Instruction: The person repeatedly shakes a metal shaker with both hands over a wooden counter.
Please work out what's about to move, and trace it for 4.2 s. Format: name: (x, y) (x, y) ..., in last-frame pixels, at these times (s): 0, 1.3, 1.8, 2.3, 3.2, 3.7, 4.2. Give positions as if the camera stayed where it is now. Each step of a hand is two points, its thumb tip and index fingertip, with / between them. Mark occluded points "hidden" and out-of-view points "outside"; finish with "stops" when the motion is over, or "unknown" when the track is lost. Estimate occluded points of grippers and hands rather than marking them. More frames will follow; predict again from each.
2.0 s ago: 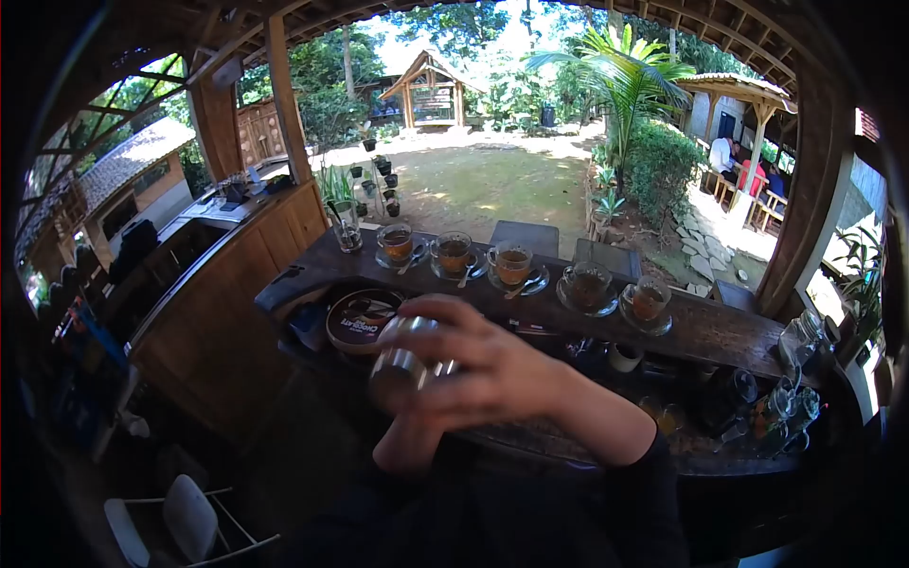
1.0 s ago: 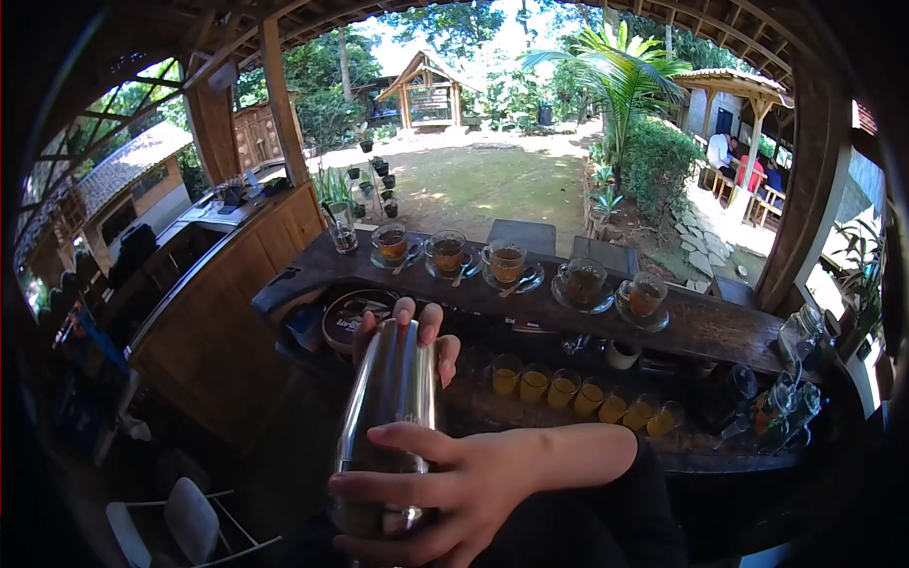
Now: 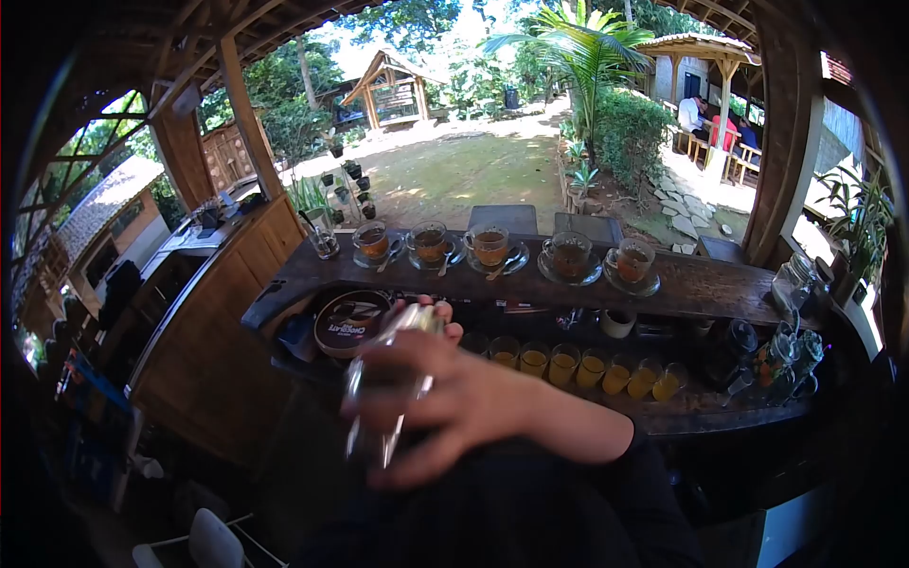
stainless steel cocktail shaker: (393, 383) (593, 419) (679, 404) (736, 427) (640, 411) (544, 333) (557, 344)
left hand: (381, 311)/(407, 303) (537, 354)/(564, 336) (619, 377)/(648, 368) (691, 408)/(708, 397) (589, 365)/(621, 352) (503, 321)/(525, 305) (522, 330)/(549, 304)
right hand: (404, 446)/(384, 460) (626, 474)/(657, 490) (716, 463)/(745, 416) (750, 478)/(777, 473) (658, 459)/(694, 445) (549, 388)/(565, 359) (576, 399)/(588, 376)

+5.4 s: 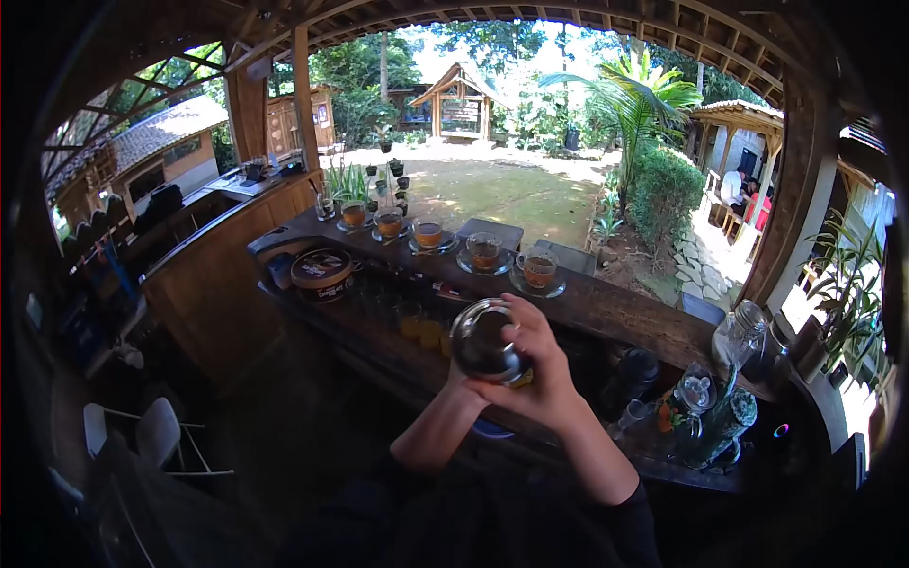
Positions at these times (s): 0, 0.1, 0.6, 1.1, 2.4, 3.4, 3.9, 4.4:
stainless steel cocktail shaker: (490, 342) (482, 363) (426, 332) (349, 276) (443, 344) (426, 356) (368, 284) (346, 260)
left hand: (466, 328)/(489, 320) (477, 314)/(505, 316) (453, 274)/(476, 284) (377, 226)/(394, 234) (467, 282)/(491, 291) (422, 308)/(447, 308) (378, 263)/(401, 262) (363, 262)/(367, 249)
right hand: (471, 403)/(482, 365) (469, 427)/(478, 403) (404, 386)/(385, 381) (329, 342)/(304, 329) (430, 391)/(407, 395) (431, 402)/(426, 392) (351, 316)/(341, 287) (327, 295)/(314, 264)

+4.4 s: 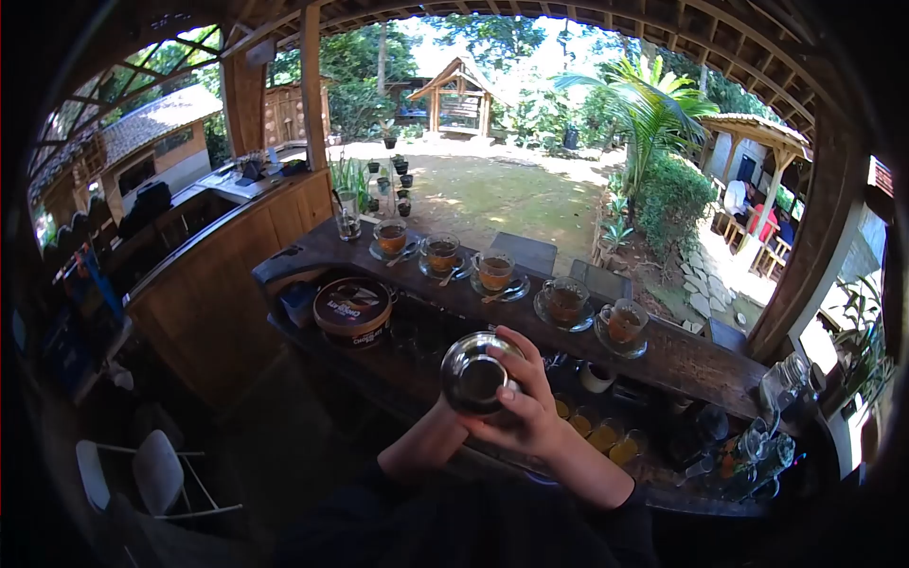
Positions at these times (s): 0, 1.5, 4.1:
stainless steel cocktail shaker: (480, 375) (600, 545) (524, 448)
left hand: (482, 359)/(490, 343) (566, 410)/(618, 417) (496, 375)/(519, 369)
right hand: (465, 436)/(476, 424) outside (543, 507)/(561, 529)

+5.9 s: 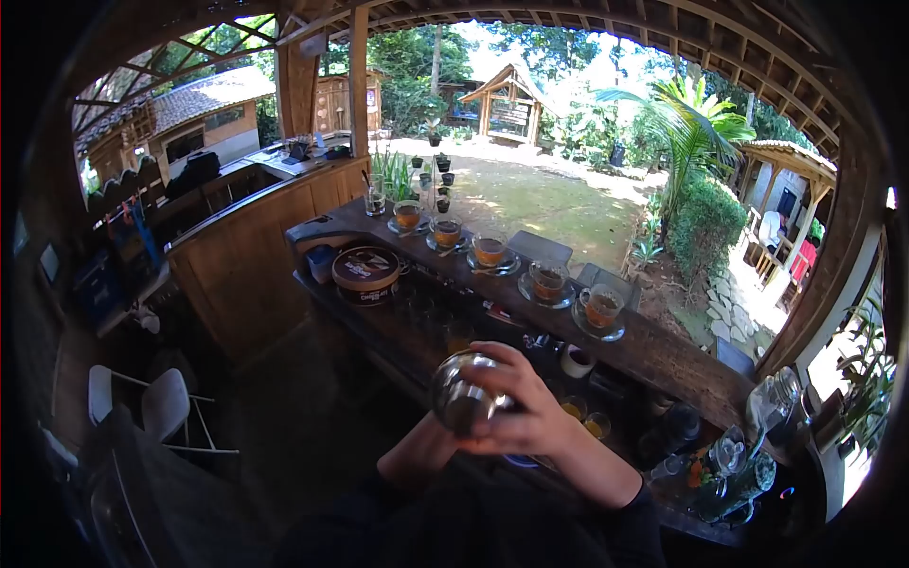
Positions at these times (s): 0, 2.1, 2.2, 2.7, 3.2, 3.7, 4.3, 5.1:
stainless steel cocktail shaker: (470, 392) (396, 282) (396, 308) (469, 391) (492, 415) (433, 354) (420, 297) (436, 379)
left hand: (448, 358)/(472, 346) (386, 294)/(403, 276) (409, 284)/(433, 279) (472, 306)/(507, 313) (484, 319)/(523, 331) (440, 285)/(468, 291) (416, 282)/(435, 281) (432, 349)/(452, 337)
right hand: (468, 437)/(478, 432) (373, 322)/(367, 295) (373, 344)/(363, 328) (463, 463)/(440, 478) (496, 513)/(472, 515) (427, 410)/(409, 415) (396, 328)/(403, 299) (425, 420)/(413, 409)

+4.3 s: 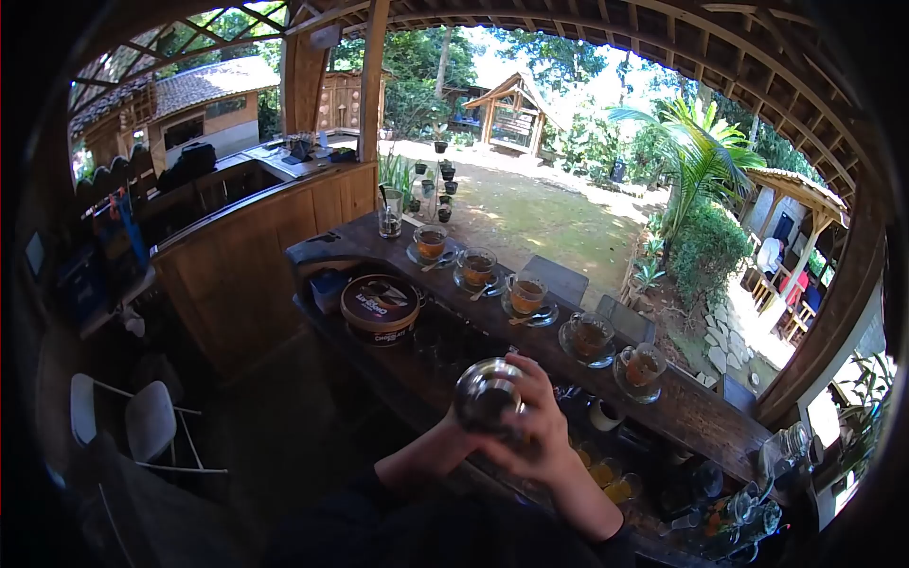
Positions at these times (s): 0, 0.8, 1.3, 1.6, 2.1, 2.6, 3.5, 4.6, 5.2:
stainless steel cocktail shaker: (491, 396) (515, 496) (572, 488) (564, 542) (496, 438) (460, 372) (539, 421) (582, 537) (472, 425)
left hand: (472, 360)/(499, 364) (490, 441)/(513, 426) (526, 463)/(559, 455) (546, 436)/(593, 445) (497, 345)/(531, 356) (454, 367)/(454, 360) (516, 401)/(544, 402) (552, 427)/(601, 429) (467, 363)/(499, 367)
right hand: (473, 447)/(493, 426) (523, 559)/outside (574, 532)/(593, 497) outside (491, 513)/(486, 493) (443, 399)/(446, 367) (521, 469)/(555, 433) outside (473, 482)/(477, 477)

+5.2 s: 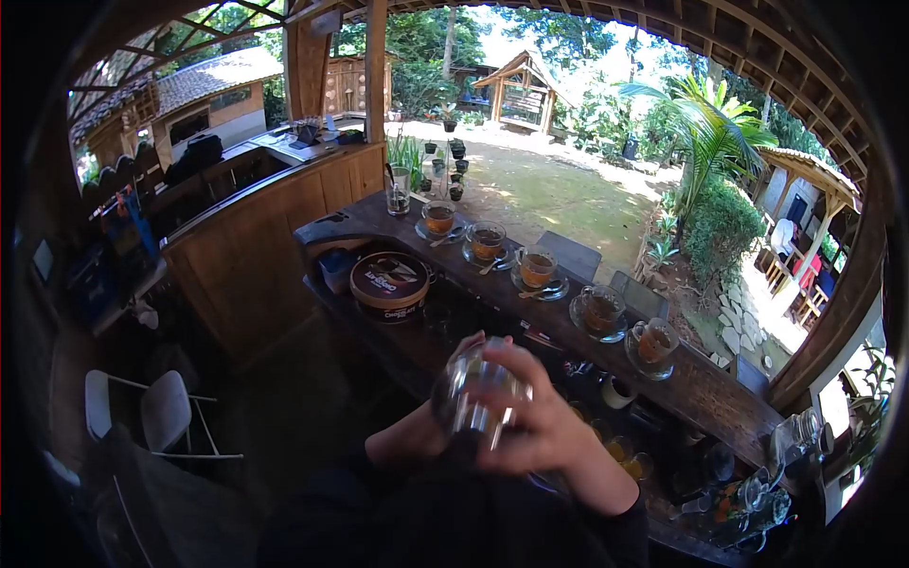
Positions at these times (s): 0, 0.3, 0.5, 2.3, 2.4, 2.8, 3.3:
stainless steel cocktail shaker: (476, 398) (425, 396) (452, 322) (469, 342) (448, 409) (554, 417) (592, 508)
left hand: (473, 336)/(505, 339) (427, 301)/(471, 314) (454, 319)/(467, 304) (451, 335)/(480, 332) (457, 330)/(489, 330) (524, 390)/(551, 379) (562, 444)/(590, 426)
right hand: (474, 457)/(474, 450) (420, 479)/(393, 496) (435, 367)/(434, 336) (441, 386)/(453, 354) (429, 484)/(415, 476) (549, 476)/(584, 453) (598, 567)/outside

